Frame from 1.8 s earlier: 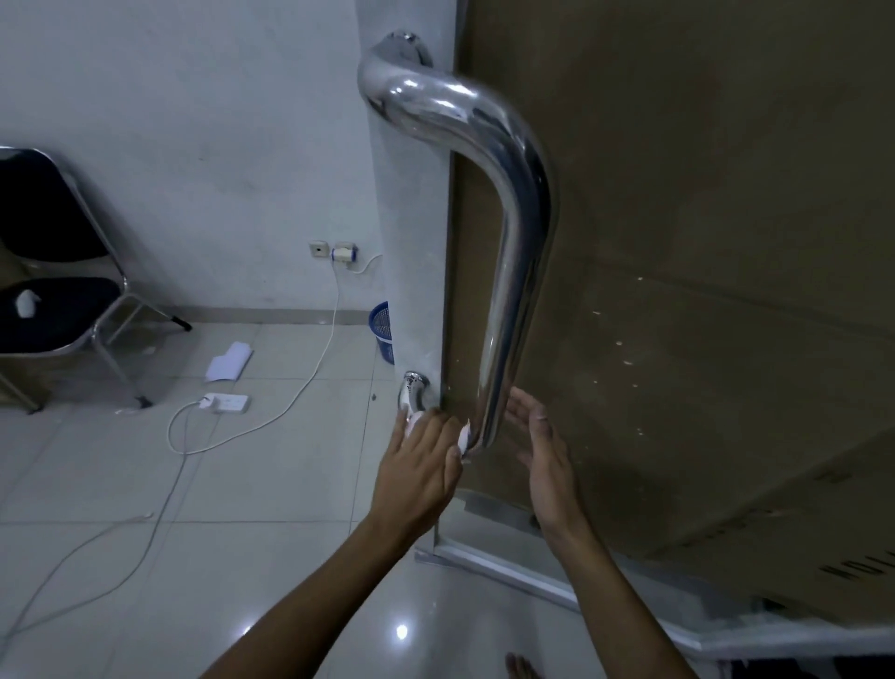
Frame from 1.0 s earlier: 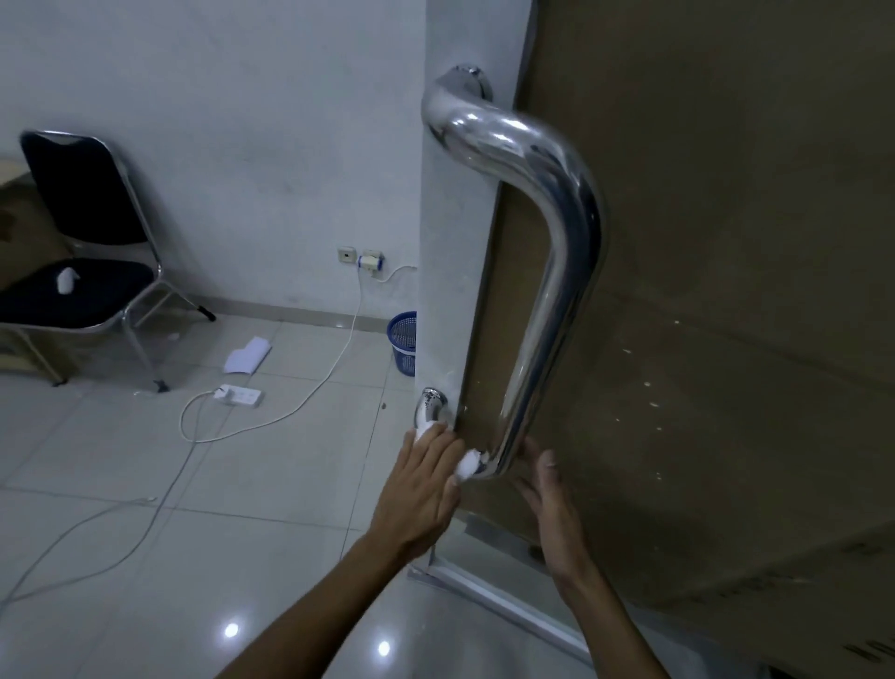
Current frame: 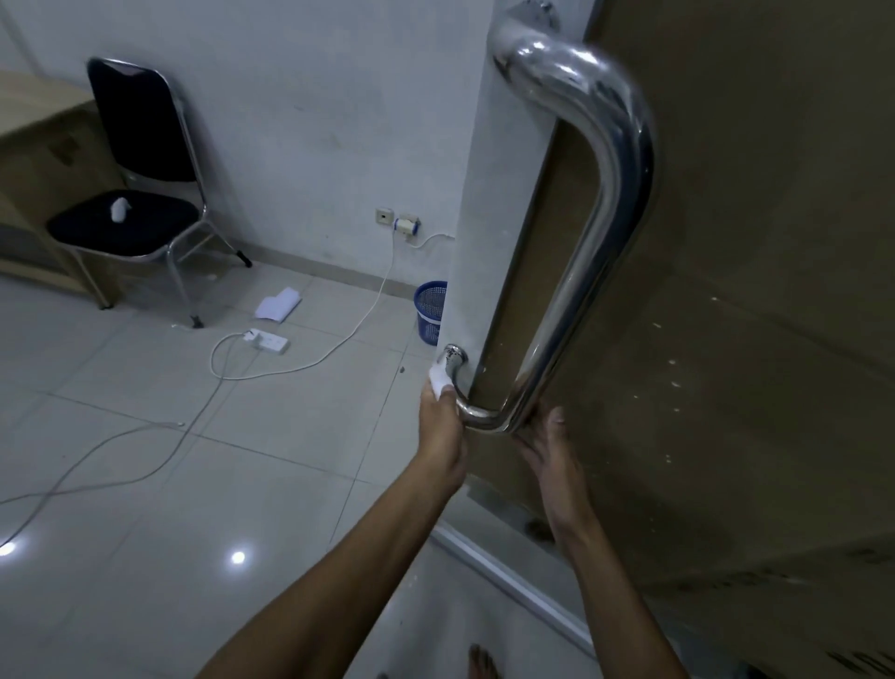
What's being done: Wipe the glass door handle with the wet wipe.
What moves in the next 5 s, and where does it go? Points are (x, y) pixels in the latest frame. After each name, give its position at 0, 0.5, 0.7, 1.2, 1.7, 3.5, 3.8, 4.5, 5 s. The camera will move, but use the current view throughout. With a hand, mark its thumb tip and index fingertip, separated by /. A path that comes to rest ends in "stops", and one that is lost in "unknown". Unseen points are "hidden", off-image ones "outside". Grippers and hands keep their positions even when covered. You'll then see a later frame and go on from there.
white wet wipe: (441, 378) (473, 428) (495, 435) (498, 434) (476, 412) (516, 405) (517, 410) (519, 419) (565, 356)
left hand: (446, 378)/(455, 367) (462, 410)/(488, 409) (486, 419)/(510, 418) (475, 402)/(489, 439) (462, 443)/(463, 470) (503, 404)/(526, 408) unknown
right hand: (549, 408)/(514, 390) (532, 425)/(512, 412) (537, 446)/(529, 427) (495, 451)/(513, 433) (483, 419)/(509, 418) (560, 426)/(548, 406) unknown

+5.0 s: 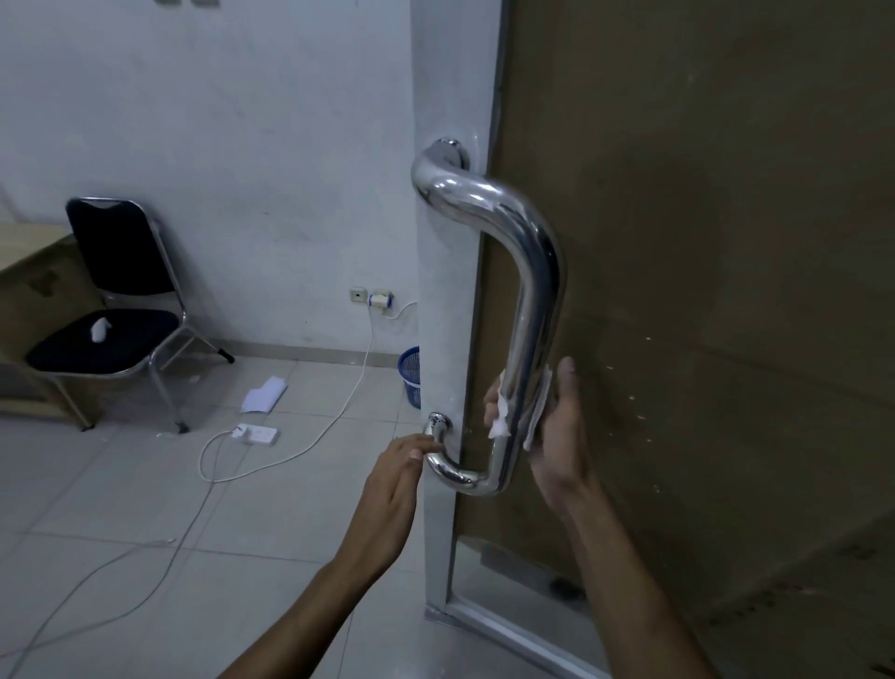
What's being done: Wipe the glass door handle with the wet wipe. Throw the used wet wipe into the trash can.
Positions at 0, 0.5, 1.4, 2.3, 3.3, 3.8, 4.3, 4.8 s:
white wet wipe: (531, 409) (512, 406) (527, 368) (536, 263) (468, 162) (490, 210) (483, 172) (322, 316)
left hand: (412, 451)/(444, 446) (410, 436)/(443, 433) (527, 383)/(523, 333) (591, 352)/(567, 263) (425, 161)/(458, 168) (548, 278)/(561, 241) (440, 169)/(476, 159) (278, 250)/(338, 257)
right hand: (563, 360)/(492, 391) (519, 412)/(527, 379) (504, 388)/(576, 311) (650, 302)/(634, 250) (602, 249)/(551, 207) (625, 251)/(598, 218) (615, 255)/(584, 222) (382, 301)/(353, 268)

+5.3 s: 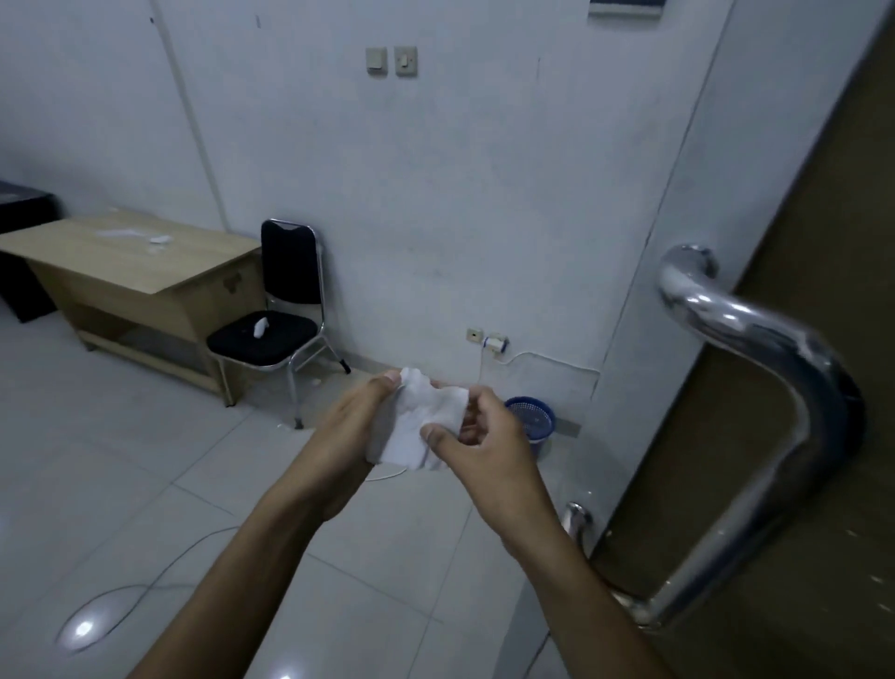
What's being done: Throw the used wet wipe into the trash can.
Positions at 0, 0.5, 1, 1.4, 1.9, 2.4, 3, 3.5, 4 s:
white wet wipe: (415, 421) (409, 394) (448, 384) (481, 339) (506, 346) (525, 357) (538, 401) (537, 414) (531, 410)
left hand: (394, 376)/(432, 389) (398, 379)/(402, 378) (435, 371)/(440, 373) (469, 328)/(472, 334) (494, 343)/(498, 344) (496, 353)/(501, 353) (509, 396)/(513, 390) (511, 410)/(510, 408) (513, 405)/(508, 410)
right hand: (424, 426)/(435, 395) (427, 389)/(427, 382) (472, 391)/(465, 382) (492, 335)/(486, 336) (515, 347)/(514, 339) (530, 364)/(527, 360) (536, 408)/(539, 405) (534, 421)/(538, 417) (535, 419)/(537, 416)

